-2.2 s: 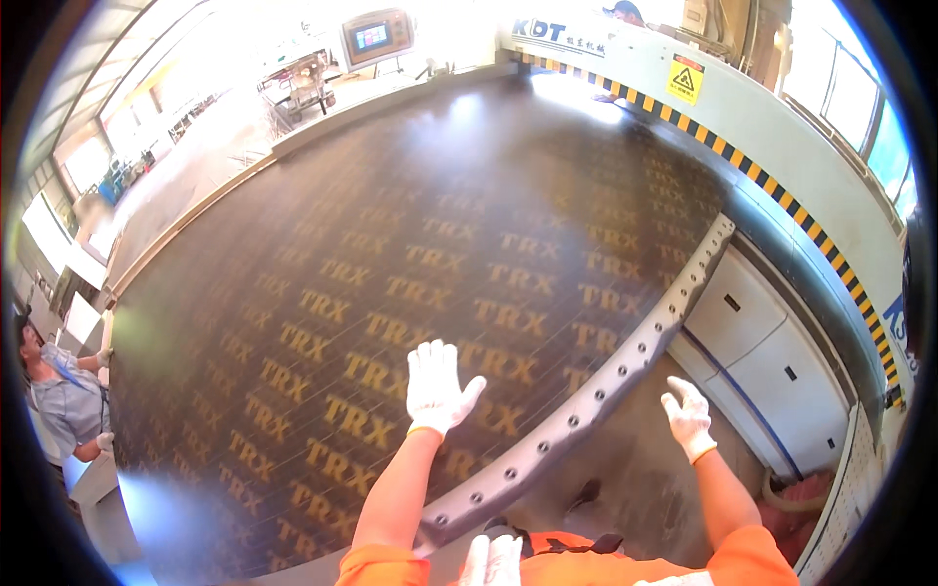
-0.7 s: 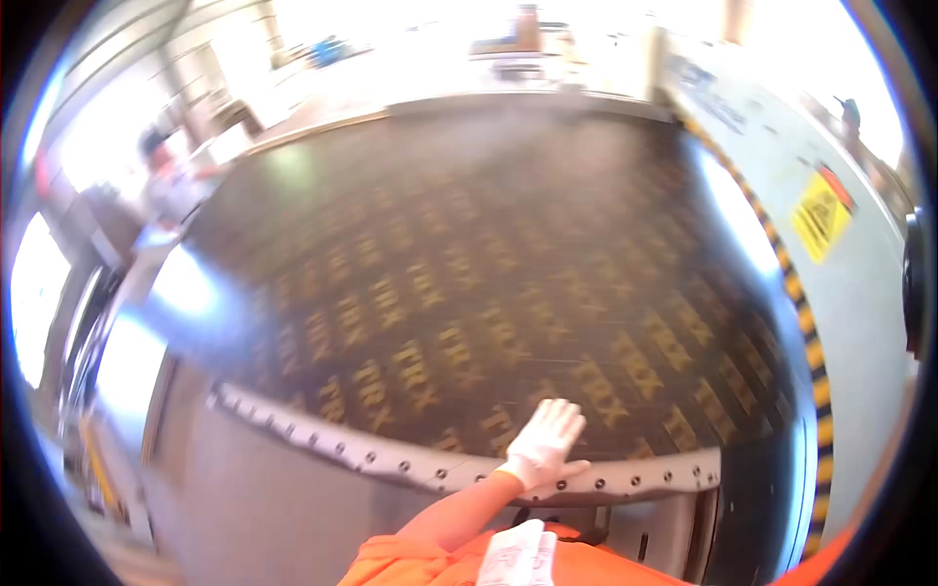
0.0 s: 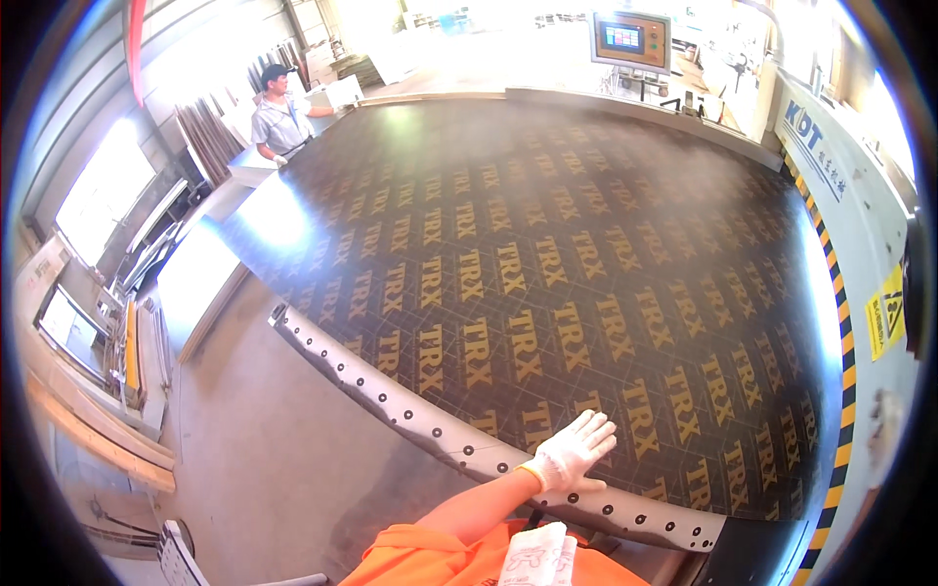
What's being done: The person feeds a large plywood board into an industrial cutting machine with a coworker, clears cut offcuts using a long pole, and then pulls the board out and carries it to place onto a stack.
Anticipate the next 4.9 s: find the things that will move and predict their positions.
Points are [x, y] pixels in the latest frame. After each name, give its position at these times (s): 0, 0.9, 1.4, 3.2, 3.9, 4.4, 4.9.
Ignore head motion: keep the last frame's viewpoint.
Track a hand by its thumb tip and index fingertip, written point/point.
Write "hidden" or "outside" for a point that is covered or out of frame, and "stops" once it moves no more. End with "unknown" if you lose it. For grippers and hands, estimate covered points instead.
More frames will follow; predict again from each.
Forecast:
long thin white pole: hidden [725, 204] [707, 170] hidden hidden hidden hidden

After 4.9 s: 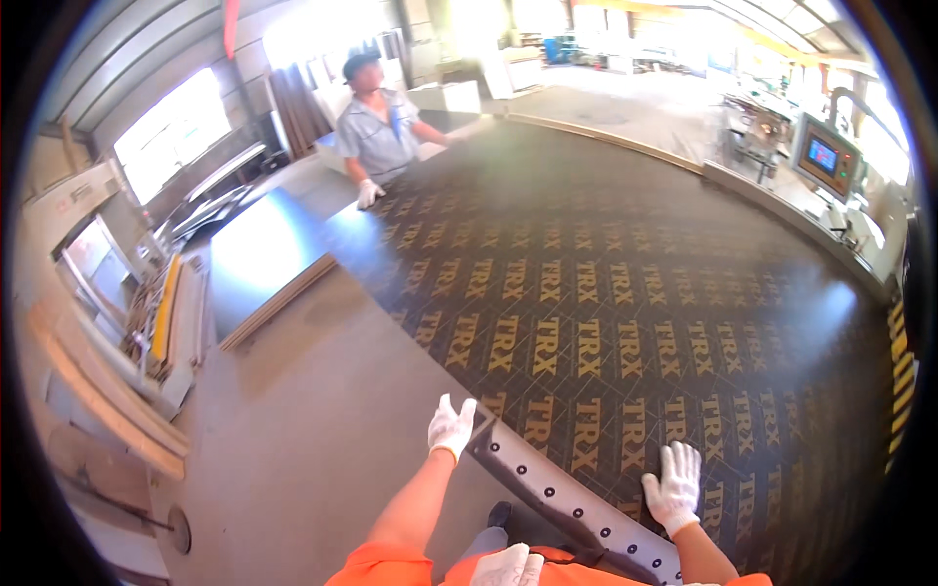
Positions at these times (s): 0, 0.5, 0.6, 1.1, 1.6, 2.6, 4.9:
left hand: [474, 401]/[444, 397] [479, 382]/[451, 386] [479, 383]/[453, 388] [483, 389]/[457, 395] [482, 414]/[476, 411] [466, 402]/[459, 409] outside
right hand: [651, 480]/[671, 451] [716, 511]/[737, 501] stops

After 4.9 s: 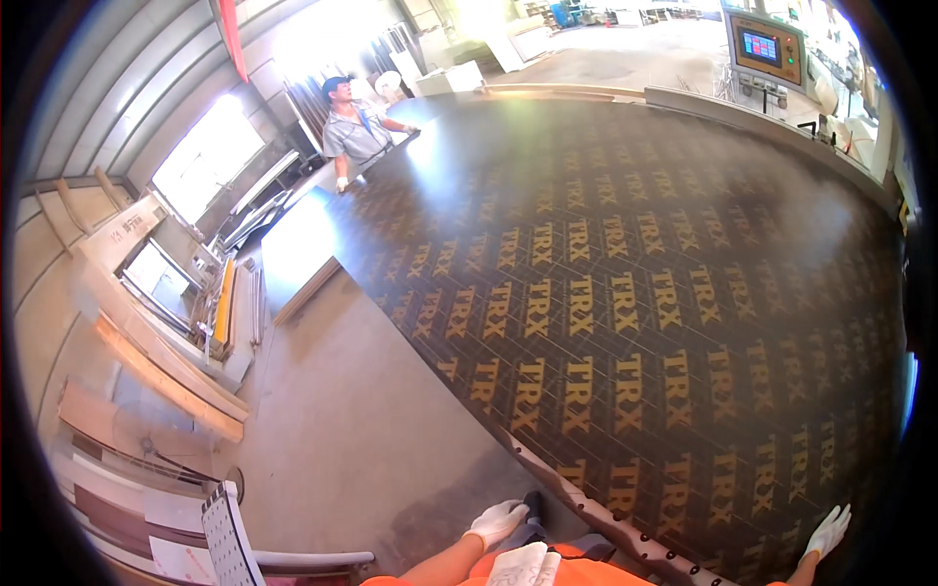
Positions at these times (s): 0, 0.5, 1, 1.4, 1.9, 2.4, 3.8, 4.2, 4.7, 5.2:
large dark plywood board with TRX print: hidden [591, 236] [580, 222] [573, 251] [619, 251] [633, 259] [643, 214] [635, 218] [643, 220] [652, 218]
left hand: [523, 507]/[522, 506] [543, 483]/[548, 485] [555, 470]/[548, 464] [562, 453]/[522, 453] [603, 464]/[598, 461] [643, 508]/[635, 509] [603, 490]/[594, 515] [587, 491]/[572, 529] [590, 467]/[574, 510] [564, 479]/[559, 514]

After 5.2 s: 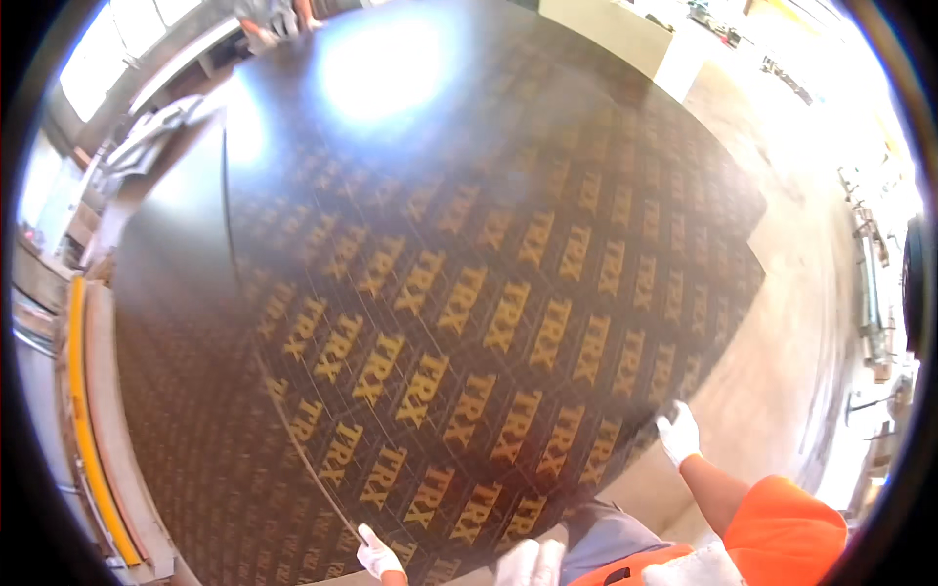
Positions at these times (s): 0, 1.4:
large dark plywood board with TRX print: [469, 212] [414, 289]
left hand: [364, 525]/[373, 544] [376, 527]/[374, 522]
right hand: [655, 421]/[666, 407] [563, 457]/[584, 437]

